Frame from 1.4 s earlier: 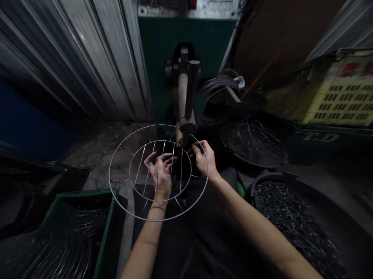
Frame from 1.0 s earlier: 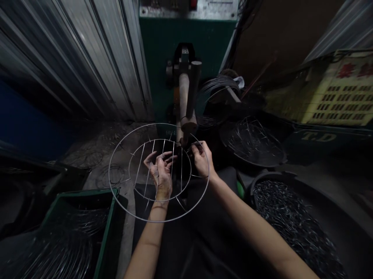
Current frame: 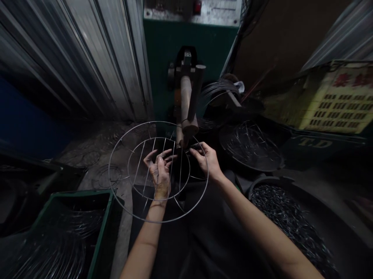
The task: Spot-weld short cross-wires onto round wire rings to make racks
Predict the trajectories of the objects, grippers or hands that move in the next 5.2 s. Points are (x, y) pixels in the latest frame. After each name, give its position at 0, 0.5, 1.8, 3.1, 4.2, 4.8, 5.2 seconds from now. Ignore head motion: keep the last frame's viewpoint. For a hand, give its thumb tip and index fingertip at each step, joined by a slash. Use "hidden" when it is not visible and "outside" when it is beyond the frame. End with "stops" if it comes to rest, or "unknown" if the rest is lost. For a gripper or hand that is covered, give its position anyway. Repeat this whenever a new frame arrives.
round wire rack: (159, 170) (160, 165) (164, 176) (161, 167) (160, 166) (160, 162) (159, 162)
left hand: (162, 156)/(156, 153) (162, 152)/(157, 150) (173, 166)/(171, 153) (172, 159)/(163, 153) (173, 160)/(160, 152) (174, 155)/(156, 152) (173, 155)/(155, 152)
right hand: (191, 149)/(193, 150) (190, 145)/(190, 145) (208, 167)/(203, 164) (194, 145)/(194, 148) (204, 166)/(199, 162) (194, 144)/(191, 143) (192, 144)/(189, 143)

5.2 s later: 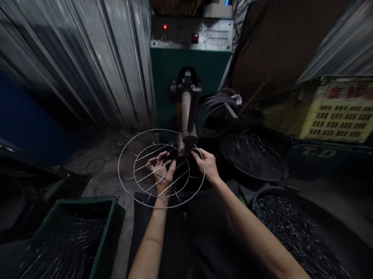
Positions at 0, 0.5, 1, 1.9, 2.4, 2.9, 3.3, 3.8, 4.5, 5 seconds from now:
round wire rack: (161, 169) (165, 170) (168, 179) (164, 174) (164, 177) (162, 172) (161, 171) (161, 172) (161, 166) (162, 165)
left hand: (174, 163)/(158, 160) (159, 163)/(161, 156) (163, 168)/(177, 164) (160, 162)/(171, 156) (162, 167)/(166, 161) (158, 161)/(162, 159) (157, 161)/(162, 159) (157, 162)/(160, 162) (156, 158)/(157, 158) (157, 158)/(159, 158)
right hand: (193, 153)/(190, 151) (200, 178)/(199, 167) (200, 159)/(200, 158) (194, 151)/(193, 149) (198, 162)/(196, 163) (193, 153)/(191, 155) (193, 153)/(191, 153) (201, 168)/(199, 168) (195, 152)/(192, 154) (221, 168)/(222, 165)

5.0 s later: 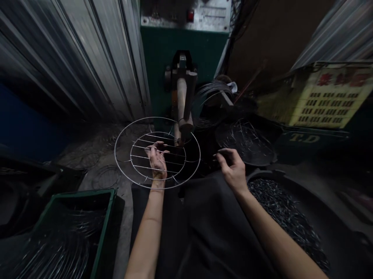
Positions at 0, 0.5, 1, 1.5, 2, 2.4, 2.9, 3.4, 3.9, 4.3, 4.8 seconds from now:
round wire rack: (158, 154) (164, 165) (171, 179) (178, 171) (189, 187) (188, 197) (184, 197) (191, 204) (189, 211) (191, 211) (181, 190)
right hand: (216, 154)/(217, 151) (209, 173)/(210, 167) (222, 202)/(208, 192) (232, 165)/(219, 161) (206, 171)/(203, 173) (196, 176)/(195, 178) (202, 179)/(199, 180) (201, 220)/(199, 217) (217, 198)/(212, 194) (250, 189)/(244, 184) (246, 187)/(239, 185)

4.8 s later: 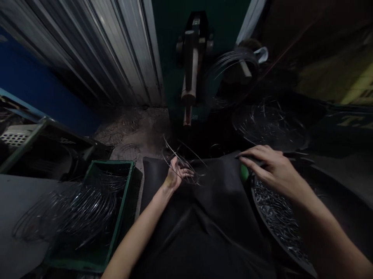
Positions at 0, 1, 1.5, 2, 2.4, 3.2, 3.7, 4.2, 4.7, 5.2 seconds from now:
round wire rack: (184, 162) (185, 159) (182, 156) (188, 166) (199, 164) (195, 158) (195, 168) (173, 144) stops
left hand: (178, 156)/(184, 164) (182, 161)/(183, 162) (180, 160)/(176, 157) (186, 171)/(192, 171) (188, 157)/(196, 166) (188, 164)/(191, 154) (189, 164)/(189, 161) (169, 140)/(173, 141) (169, 137)/(171, 137) (171, 136)/(173, 137)
right hand: (241, 160)/(237, 159) (197, 163)/(207, 152) (201, 161)/(213, 151) (202, 168)/(204, 158) (208, 166)/(209, 169) (198, 139)/(200, 143) (207, 135)/(206, 136) (199, 137)/(196, 137) (197, 134)/(195, 134) (198, 131)/(197, 132)

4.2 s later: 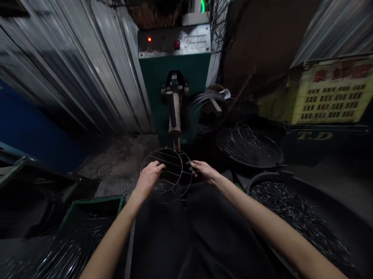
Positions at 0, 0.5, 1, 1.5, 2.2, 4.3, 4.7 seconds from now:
round wire rack: (166, 174) (164, 171) (165, 171) (163, 169) (160, 181) (186, 198) (186, 198)
right hand: (190, 164)/(187, 164) (187, 161)/(186, 162) (188, 159)/(187, 159) (186, 159)/(186, 159) (185, 167)/(188, 169) (210, 105)/(204, 106) (230, 116)/(223, 117)

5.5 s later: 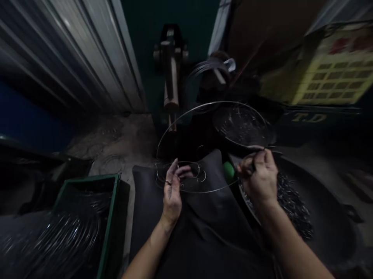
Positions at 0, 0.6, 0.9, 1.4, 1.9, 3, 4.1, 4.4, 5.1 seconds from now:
round wire rack: (181, 175) (178, 181) (180, 178) (178, 165) (171, 149) (174, 141) (173, 142) (173, 144) (172, 152)
large wire ring: (213, 147) (177, 182) (179, 181) (178, 165) (171, 147) (172, 139) (172, 140) (173, 143) (171, 151)
left hand: (171, 176)/(173, 163) (166, 173)/(170, 170) (170, 168)/(172, 169) (165, 159)/(166, 162) (162, 141)/(165, 144) (163, 132)/(165, 136) (165, 129)/(166, 132) (158, 133)/(160, 136) (167, 146)/(168, 142)
right hand: (257, 150)/(247, 150) (195, 172)/(184, 168) (194, 164)/(187, 162) (193, 155)/(185, 154) (183, 137)/(177, 138) (182, 130)/(177, 130) (187, 127)/(183, 125) (194, 135)/(191, 135) (178, 142)/(176, 142)

